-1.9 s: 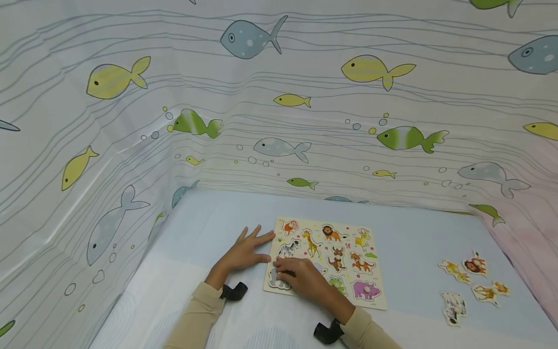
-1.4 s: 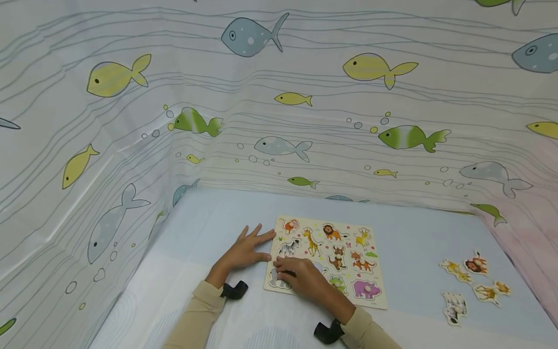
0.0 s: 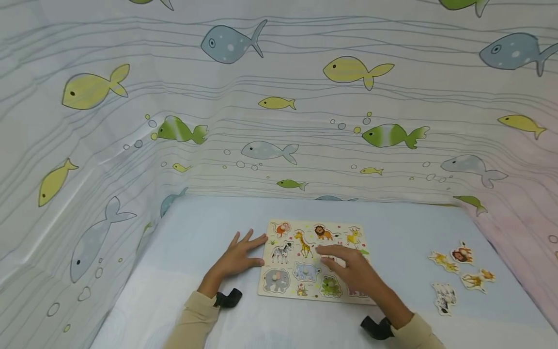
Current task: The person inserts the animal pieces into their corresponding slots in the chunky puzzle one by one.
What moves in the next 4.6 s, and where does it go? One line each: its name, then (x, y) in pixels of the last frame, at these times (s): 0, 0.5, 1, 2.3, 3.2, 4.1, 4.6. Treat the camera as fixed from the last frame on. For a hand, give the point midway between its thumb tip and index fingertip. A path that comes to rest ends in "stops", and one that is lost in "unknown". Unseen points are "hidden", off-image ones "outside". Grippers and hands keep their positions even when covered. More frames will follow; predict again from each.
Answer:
giraffe puzzle piece: (477, 280) (477, 280) (477, 280) (473, 282) (476, 284) (436, 259) (392, 248)
right hand: (315, 258) (409, 248) (475, 258) (480, 278) (487, 280) (437, 249) (388, 241)

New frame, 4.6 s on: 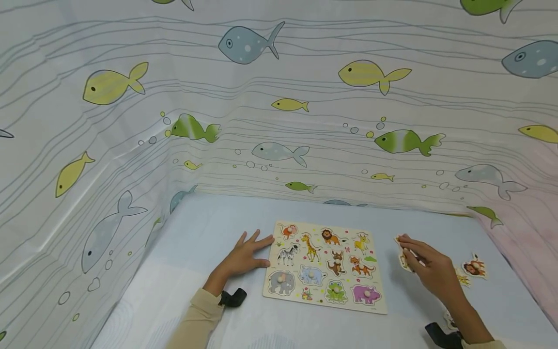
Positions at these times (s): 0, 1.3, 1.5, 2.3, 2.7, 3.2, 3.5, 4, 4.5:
giraffe puzzle piece: (405, 256) (345, 243) (335, 243) (314, 244) (311, 248) stops
right hand: (398, 248) (336, 238) (327, 237) (306, 240) (302, 241) (301, 243) stops

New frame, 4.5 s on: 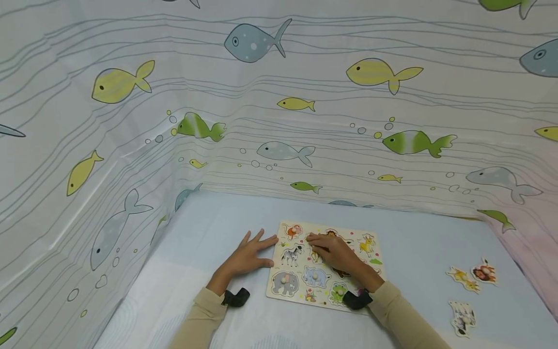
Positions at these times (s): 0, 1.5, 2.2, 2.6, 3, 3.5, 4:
right hand: (305, 246) (429, 249) (488, 261) (479, 265) (483, 268) (485, 271) (489, 267)

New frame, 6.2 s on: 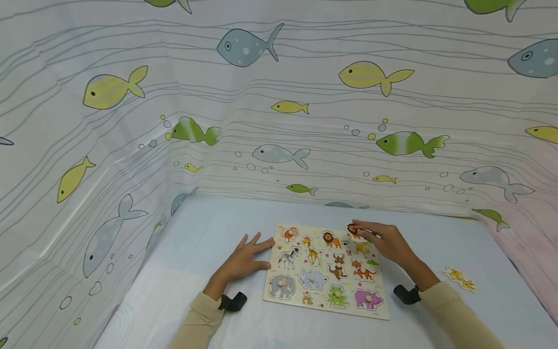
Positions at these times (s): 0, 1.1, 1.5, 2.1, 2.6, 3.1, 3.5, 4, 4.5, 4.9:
lion puzzle piece: (357, 232) (332, 237) stops
right hand: (352, 232) (328, 236) (326, 239) (325, 239) (325, 239) (325, 239) (325, 240) (325, 236) (361, 227) (421, 244)

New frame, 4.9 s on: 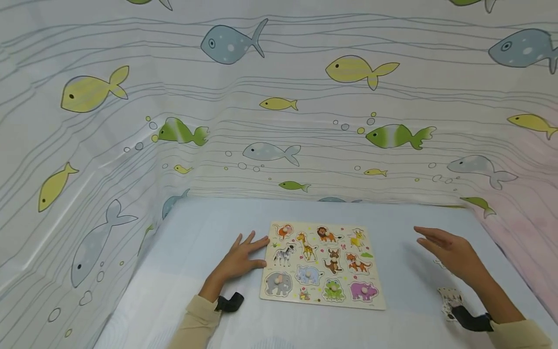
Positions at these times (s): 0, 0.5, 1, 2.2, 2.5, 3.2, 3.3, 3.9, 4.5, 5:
yellow deer puzzle piece: (449, 266) (449, 266) (449, 266) (448, 264) (448, 263) (441, 251) (438, 249) (417, 242) (393, 236) (379, 233)
right hand: (413, 235) (450, 251) (456, 255) (451, 262) (450, 259) (439, 246) (436, 244) (414, 239) (388, 235) (374, 231)

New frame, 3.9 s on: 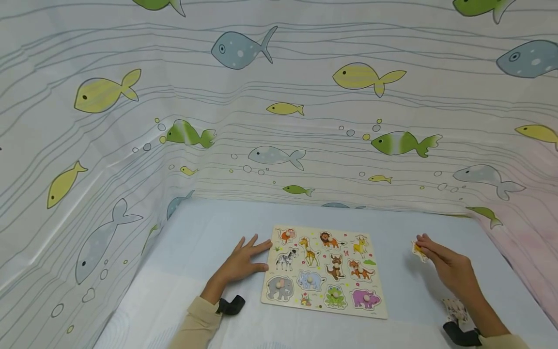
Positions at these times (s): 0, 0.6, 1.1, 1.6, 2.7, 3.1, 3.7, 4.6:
yellow deer puzzle piece: (421, 250) (396, 243) (383, 240) (368, 237) (361, 243) stops
right hand: (418, 247) (392, 242) (377, 238) (363, 234) (356, 240) (355, 243) stops

